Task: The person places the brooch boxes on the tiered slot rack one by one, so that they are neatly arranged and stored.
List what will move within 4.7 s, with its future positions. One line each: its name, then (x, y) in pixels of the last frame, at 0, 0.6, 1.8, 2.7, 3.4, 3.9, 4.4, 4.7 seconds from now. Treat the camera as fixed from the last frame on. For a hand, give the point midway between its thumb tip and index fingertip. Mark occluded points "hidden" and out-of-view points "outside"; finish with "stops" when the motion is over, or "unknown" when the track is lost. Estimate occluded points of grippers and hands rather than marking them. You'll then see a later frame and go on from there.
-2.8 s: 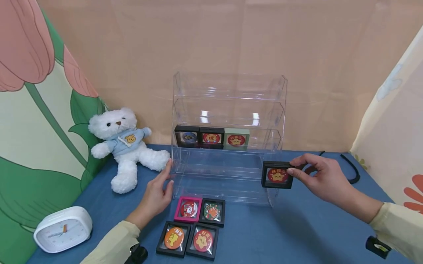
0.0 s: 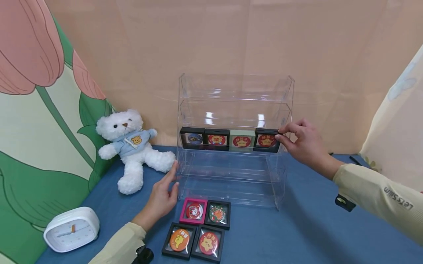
black box with green and orange brooch: (218, 214) (218, 214) (218, 214) (218, 214) (221, 215) (237, 221) (248, 232) (249, 232)
right hand: (275, 137) (274, 139) (249, 165) (222, 216) (224, 214) (239, 220) (250, 222) (250, 226)

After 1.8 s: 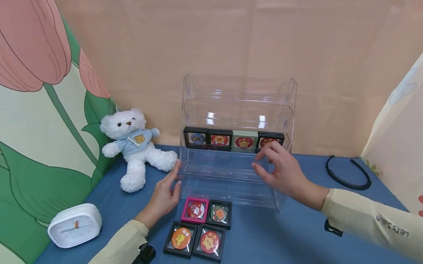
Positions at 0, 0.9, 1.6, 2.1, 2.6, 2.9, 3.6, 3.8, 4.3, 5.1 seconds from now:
black box with green and orange brooch: (219, 213) (220, 214) (222, 215) (238, 221) (249, 232) (250, 232) (251, 233) (251, 232) (251, 228) (251, 202)
right hand: (252, 165) (224, 216) (225, 214) (240, 219) (251, 222) (251, 226) (252, 225) (253, 222) (254, 216) (255, 194)

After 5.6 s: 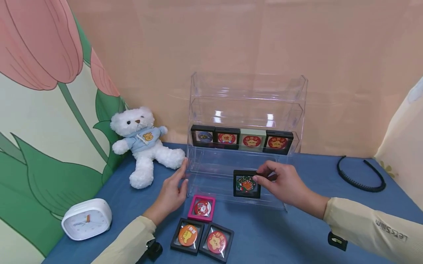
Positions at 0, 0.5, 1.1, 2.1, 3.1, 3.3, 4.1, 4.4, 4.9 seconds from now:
black box with green and orange brooch: (247, 184) (231, 171) (219, 157) (204, 159) stops
right hand: (252, 178) (238, 165) (225, 153) (208, 156) (206, 161) (207, 161) (216, 194) (219, 222) (223, 239)

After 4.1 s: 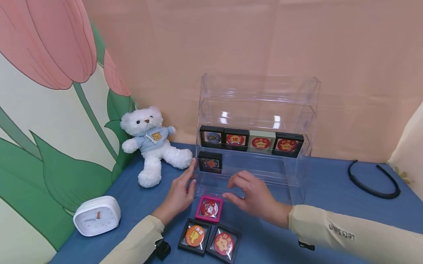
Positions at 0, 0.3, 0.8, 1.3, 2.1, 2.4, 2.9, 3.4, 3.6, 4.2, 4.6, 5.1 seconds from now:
black box with red star brooch: (223, 244) (223, 244) (223, 244) (224, 243) (245, 246) (252, 243) (257, 222) (259, 194) (255, 187) (245, 164) (239, 157) (233, 161)
right hand: (224, 195) (227, 223) (231, 240) (228, 244) (251, 237) (258, 233) (263, 217) (265, 191) (261, 184) (250, 161) (244, 155) (238, 159)

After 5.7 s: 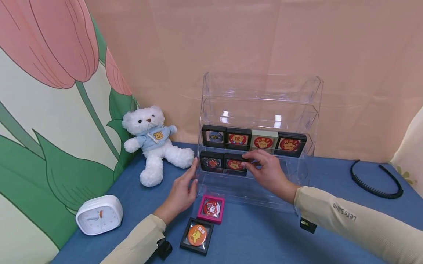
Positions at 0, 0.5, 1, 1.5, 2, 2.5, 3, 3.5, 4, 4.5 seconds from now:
pink brooch box: (211, 208) (211, 208) (211, 208) (211, 208) (211, 208) (211, 209) (211, 209) (214, 212) (232, 223) (248, 241)
right hand: (239, 163) (239, 164) (241, 163) (241, 167) (226, 204) (216, 210) (214, 210) (217, 211) (236, 220) (251, 237)

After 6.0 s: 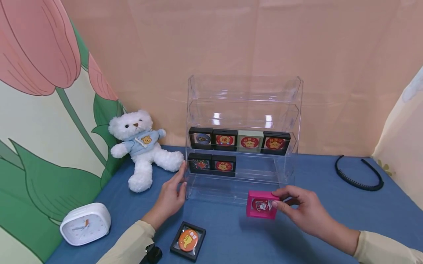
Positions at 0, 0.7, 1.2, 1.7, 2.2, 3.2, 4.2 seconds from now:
pink brooch box: (262, 205) (259, 174) (255, 163) (252, 162) (249, 165) stops
right hand: (268, 201) (267, 172) (263, 161) (259, 160) (255, 163) (253, 166) (254, 167)

